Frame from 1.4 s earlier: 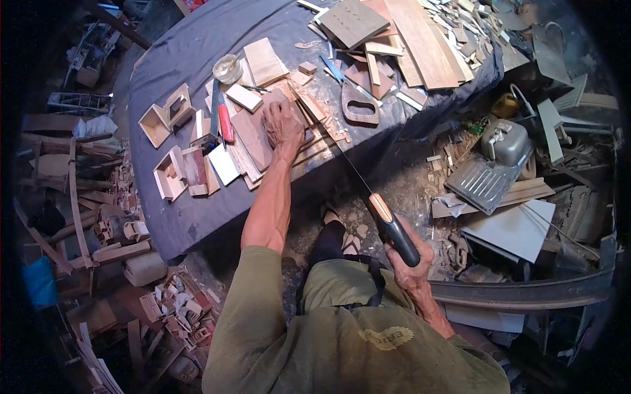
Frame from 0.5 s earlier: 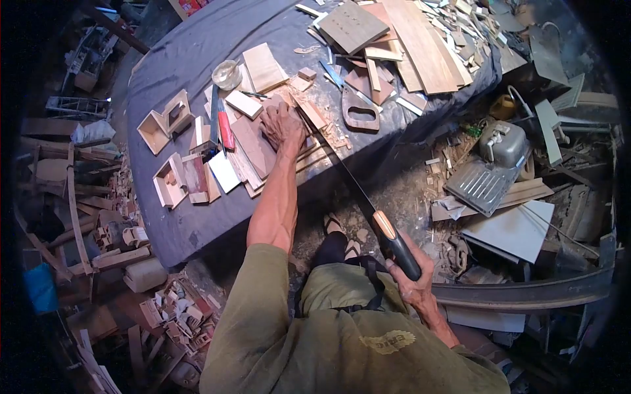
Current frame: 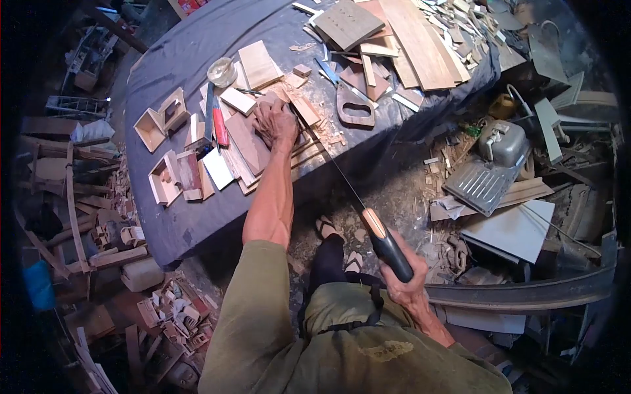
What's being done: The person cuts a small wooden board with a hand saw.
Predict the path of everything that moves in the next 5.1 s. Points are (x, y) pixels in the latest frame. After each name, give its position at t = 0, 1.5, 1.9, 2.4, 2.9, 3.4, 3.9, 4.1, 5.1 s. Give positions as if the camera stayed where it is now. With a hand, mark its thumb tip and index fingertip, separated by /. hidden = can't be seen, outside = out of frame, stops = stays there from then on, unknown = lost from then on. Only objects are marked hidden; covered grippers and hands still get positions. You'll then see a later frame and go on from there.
hand saw with black and orange handle: (350, 185) (341, 162) (338, 161) (342, 168) (353, 183) (347, 181) (345, 173) (341, 170) (338, 163)
right hand: (382, 261)/(389, 227) (376, 233)/(378, 196) (370, 233)/(376, 196) (375, 241)/(382, 206) (387, 258)/(394, 222) (383, 255)/(388, 219) (378, 251)/(383, 214) (376, 243)/(381, 208) (369, 234)/(377, 200)

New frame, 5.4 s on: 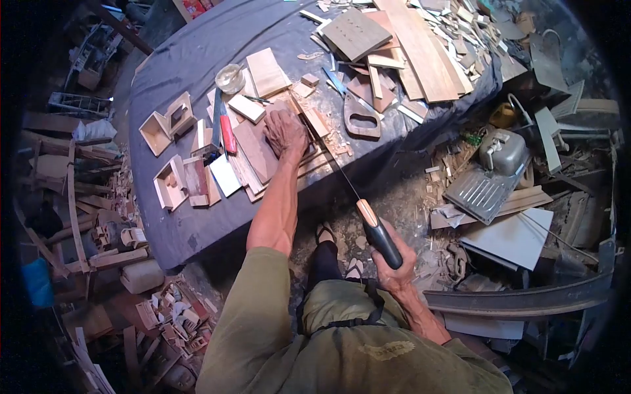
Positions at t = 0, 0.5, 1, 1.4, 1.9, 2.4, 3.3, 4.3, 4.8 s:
hand saw with black and orange handle: (347, 179) (353, 184) (358, 197) (356, 196) (360, 199) (358, 193) (384, 181) (359, 192) (355, 188)
small brown wooden board: (291, 123) (287, 123) (288, 123) (286, 123) (287, 123) (287, 123) (304, 125) stops
left hand: (295, 114)/(288, 115) (289, 110)/(285, 118) (291, 106)/(286, 116) (288, 101)/(282, 111) (286, 105)/(283, 116) (288, 103)/(286, 112) (302, 122)/(294, 117) (295, 114)/(293, 115) (294, 109)/(292, 112)
right hand: (373, 250)/(382, 218) (379, 253)/(387, 222) (384, 268)/(392, 239) (382, 263)/(389, 234) (386, 263)/(391, 235) (384, 263)/(390, 233) (409, 278)/(422, 248) (390, 268)/(397, 237) (383, 257)/(390, 228)

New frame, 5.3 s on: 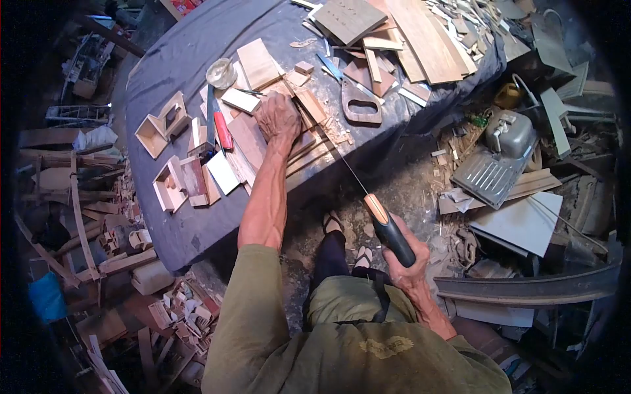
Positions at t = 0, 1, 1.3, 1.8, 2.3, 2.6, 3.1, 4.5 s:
hand saw with black and orange handle: (353, 172) (358, 169) (361, 161) (352, 172) stops
left hand: (288, 97)/(283, 98) (291, 112)/(286, 107) (290, 114)/(285, 107) (291, 109)/(286, 104) (289, 108)/(286, 104) stops
right hand: (388, 247)/(393, 211) (391, 247)/(402, 204) (400, 233)/(407, 196) (382, 241)/(393, 202) (389, 248)/(391, 206) stops

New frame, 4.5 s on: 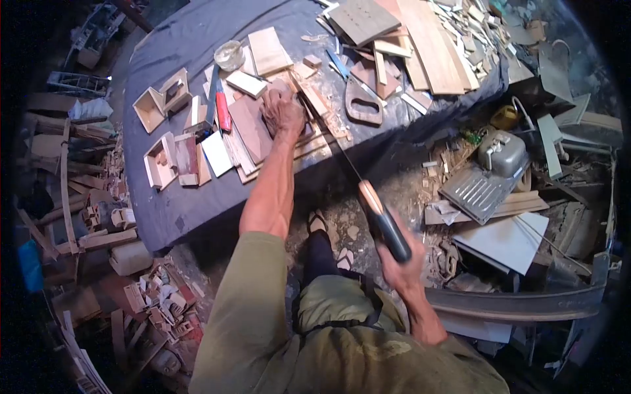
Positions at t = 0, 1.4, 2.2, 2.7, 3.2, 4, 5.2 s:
hand saw with black and orange handle: (351, 164) (344, 158) (346, 164) (346, 160) (346, 155) (353, 150) (340, 150)
left hand: (290, 95)/(292, 88) (289, 92)/(289, 89) (295, 94)/(291, 95) (294, 95)/(292, 92) (293, 94)/(291, 93) (293, 99)/(292, 93) (287, 81)/(302, 76)
right hand: (382, 242)/(389, 203) (373, 232)/(380, 195) (374, 245)/(382, 208) (374, 235)/(382, 200) (371, 232)/(379, 195) (379, 240)/(398, 206) (397, 231)/(389, 235)

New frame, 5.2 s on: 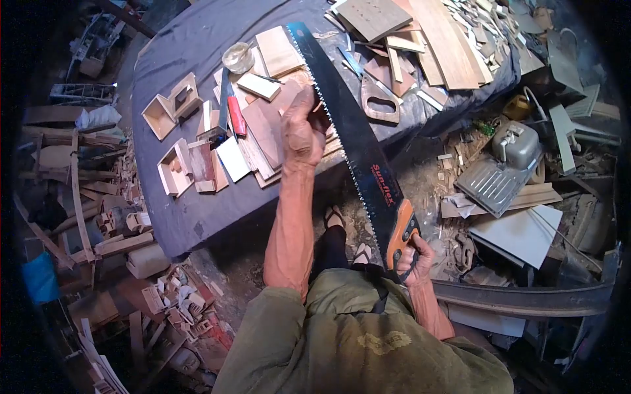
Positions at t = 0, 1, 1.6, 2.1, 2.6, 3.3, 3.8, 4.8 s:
hand saw with black and orange handle: (360, 153) (361, 183) (366, 191) (364, 189) (371, 194) (369, 194) (384, 156) (379, 173)
small brown wooden board: (315, 110) (332, 121) (333, 121) (329, 116) (328, 114) (327, 115) (324, 114) (310, 103)
left hand: (304, 87)/(319, 80) (311, 95)/(330, 109) (313, 93)/(328, 106) (308, 86)/(327, 100) (309, 86)/(327, 100) (308, 88)/(326, 98) (322, 100)/(328, 100) (308, 98)/(301, 94)
right hand: (418, 233)/(410, 237) (393, 267)/(380, 267) (398, 268)/(384, 274) (406, 270)/(388, 273) (410, 269)/(393, 271) (414, 265)/(397, 268) (442, 264)/(434, 262) (403, 251)/(415, 222)

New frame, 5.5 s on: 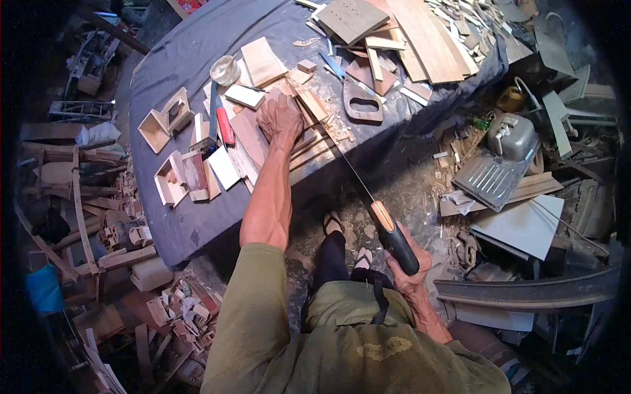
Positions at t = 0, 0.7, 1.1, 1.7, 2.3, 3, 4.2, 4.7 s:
hand saw with black and orange handle: (359, 179) (349, 170) (353, 174) (368, 181) (327, 123) (324, 124) (322, 126) (320, 128)
right hand: (388, 255)/(398, 224) (377, 244)/(387, 212) (381, 247)/(391, 215) (396, 259)/(406, 229) (361, 192)/(367, 161) (357, 189)/(363, 158) (355, 191)/(360, 161) (351, 196)/(355, 164)

